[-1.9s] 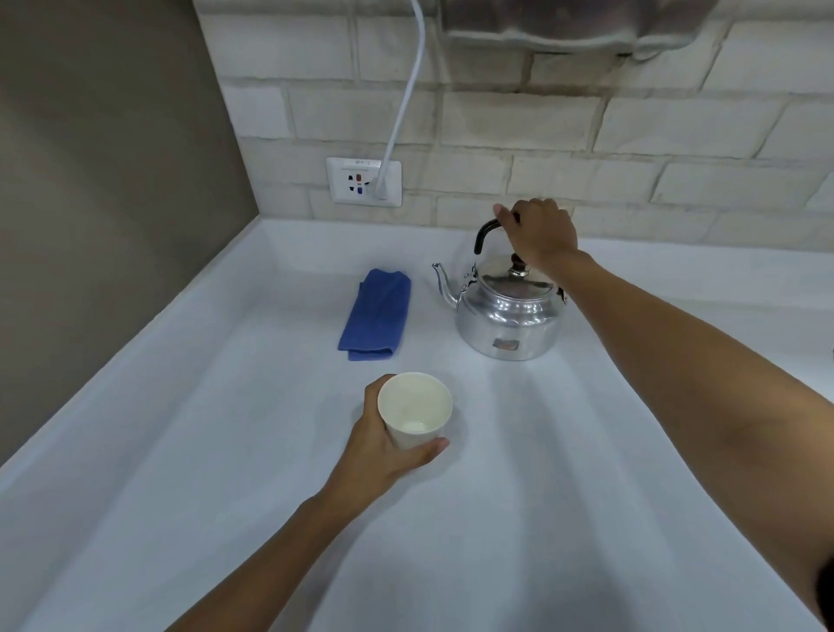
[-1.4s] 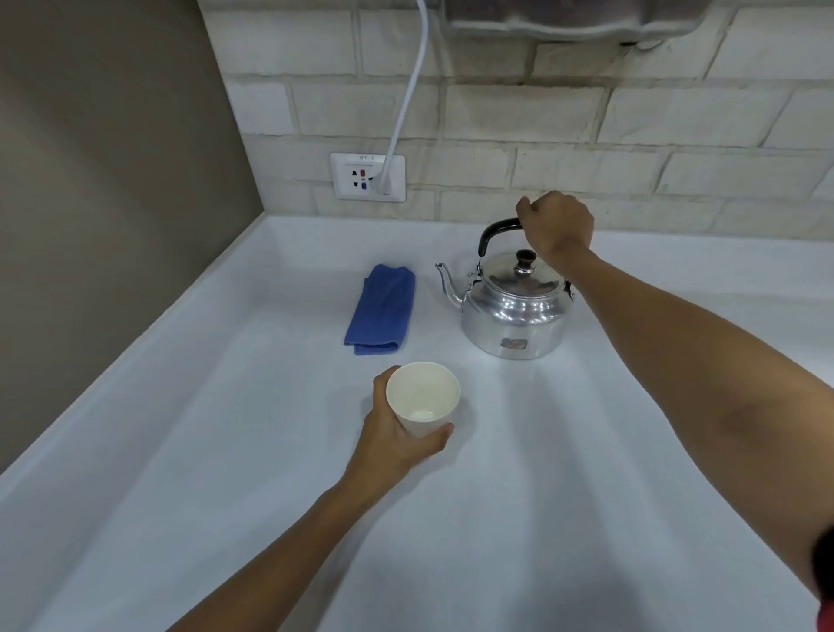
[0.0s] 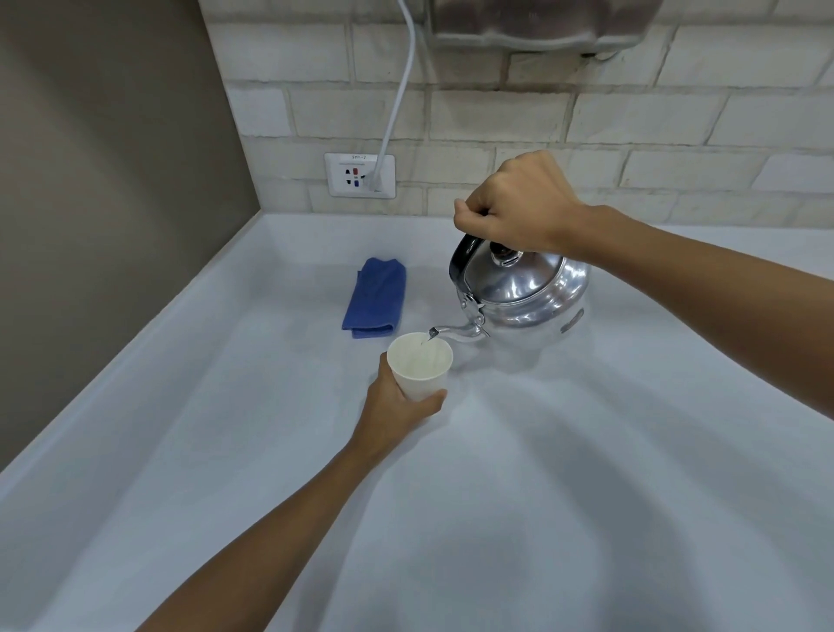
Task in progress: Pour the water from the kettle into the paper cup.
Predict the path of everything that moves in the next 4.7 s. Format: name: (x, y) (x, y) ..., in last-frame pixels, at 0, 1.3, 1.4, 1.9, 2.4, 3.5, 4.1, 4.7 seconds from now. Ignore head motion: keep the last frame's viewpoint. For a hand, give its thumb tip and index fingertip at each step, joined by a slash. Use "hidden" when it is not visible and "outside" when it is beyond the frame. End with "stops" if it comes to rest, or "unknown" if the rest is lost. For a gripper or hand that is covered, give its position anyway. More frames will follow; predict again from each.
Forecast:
silver kettle with black handle: (524, 287) (532, 272) (534, 271) (550, 264) (550, 262) (557, 255) (544, 302) (514, 287)
right hand: (467, 198)/(512, 213) (462, 186)/(511, 200) (464, 185)/(514, 199) (478, 175)/(526, 194) (474, 172)/(525, 190) (479, 163)/(533, 181) (512, 190)/(551, 221) (520, 183)/(533, 210)

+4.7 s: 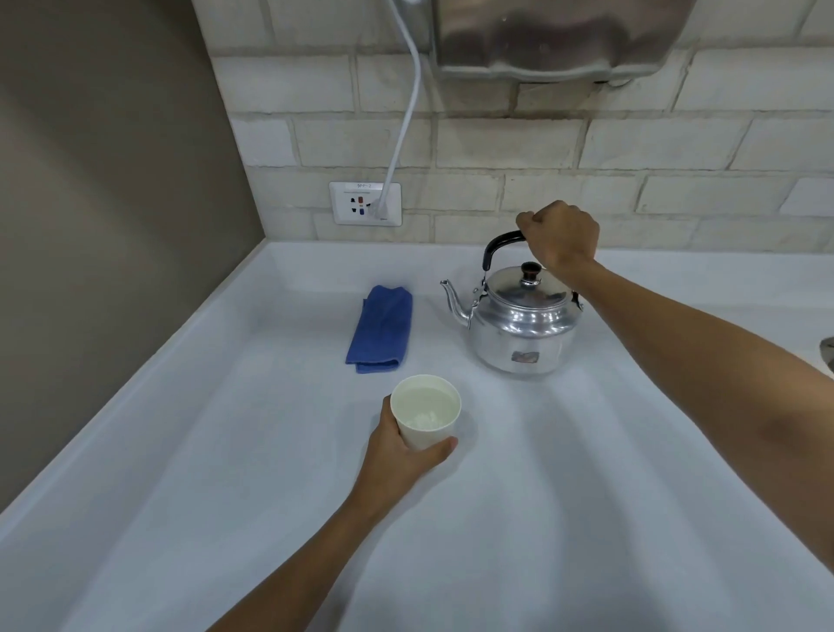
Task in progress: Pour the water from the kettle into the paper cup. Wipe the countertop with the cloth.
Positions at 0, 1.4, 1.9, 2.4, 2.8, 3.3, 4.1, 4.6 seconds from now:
folded blue cloth: (382, 328) (382, 328) (387, 328) (401, 339) (385, 382) (375, 406) (304, 451) (291, 517)
left hand: (456, 441)/(421, 395) (435, 470)/(410, 396) (383, 320)/(374, 299) (418, 329)/(411, 306) (401, 374)/(418, 347) (391, 401)/(397, 363) (317, 431)/(310, 397) (307, 488)/(296, 442)
right hand: (531, 214)/(545, 242) (491, 422)/(516, 386) (490, 426)/(512, 388) stops

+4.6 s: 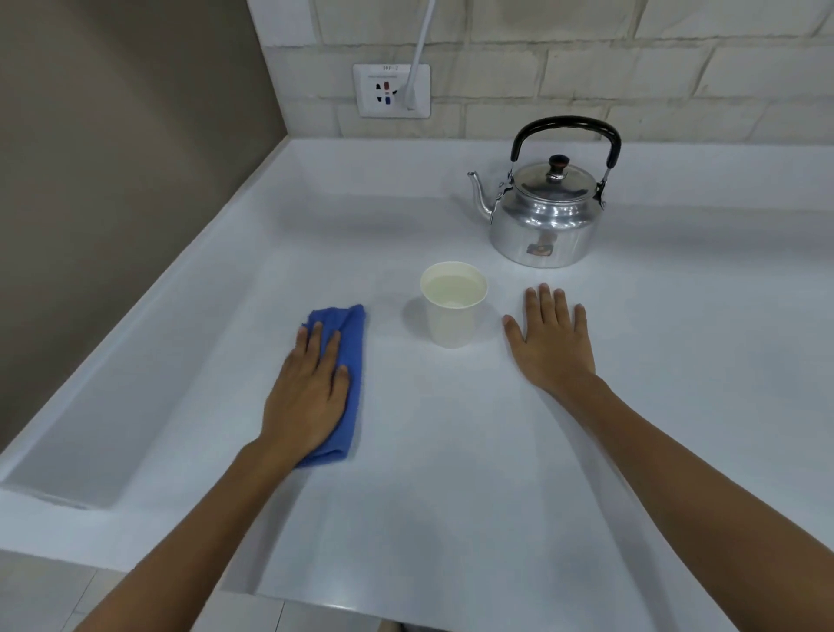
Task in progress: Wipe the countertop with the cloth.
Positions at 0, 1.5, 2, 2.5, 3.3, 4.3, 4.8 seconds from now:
folded blue cloth: (330, 384) (478, 436) (472, 432) (583, 357) (517, 330) (589, 363) (488, 429)
left hand: (343, 362)/(331, 325) (498, 415)/(489, 361) (365, 336)/(343, 306) stops
right hand: (511, 319)/(535, 288) (511, 319)/(535, 288) (428, 409)/(465, 357) (571, 339)/(585, 305) (489, 324)/(478, 287) (576, 354)/(578, 315) (476, 385)/(492, 345)

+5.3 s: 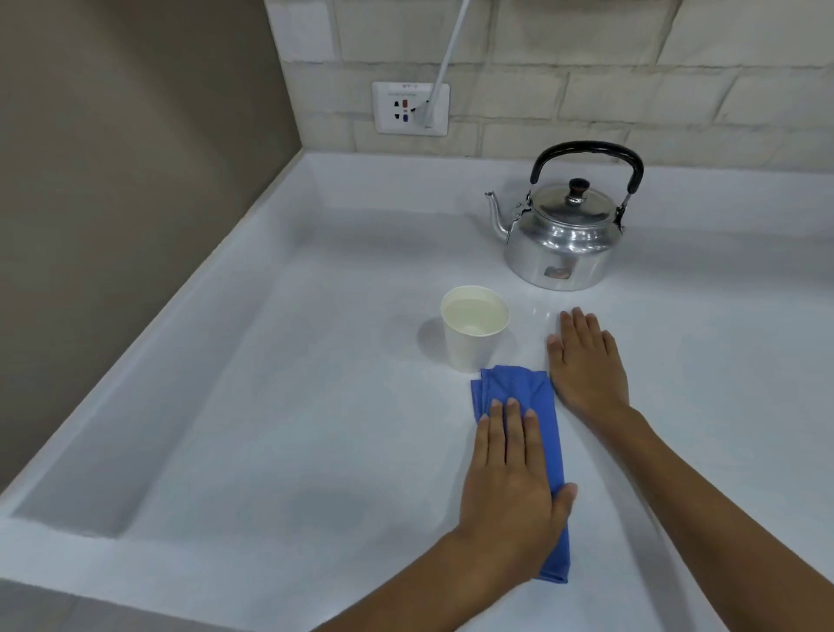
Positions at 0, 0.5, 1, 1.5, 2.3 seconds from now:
folded blue cloth: (519, 466) (414, 477) (404, 377) (416, 312) (418, 260)
left hand: (563, 471)/(528, 400) (423, 486)/(414, 435) (425, 371)/(423, 333) (431, 302)/(432, 275) (426, 253)/(429, 230)

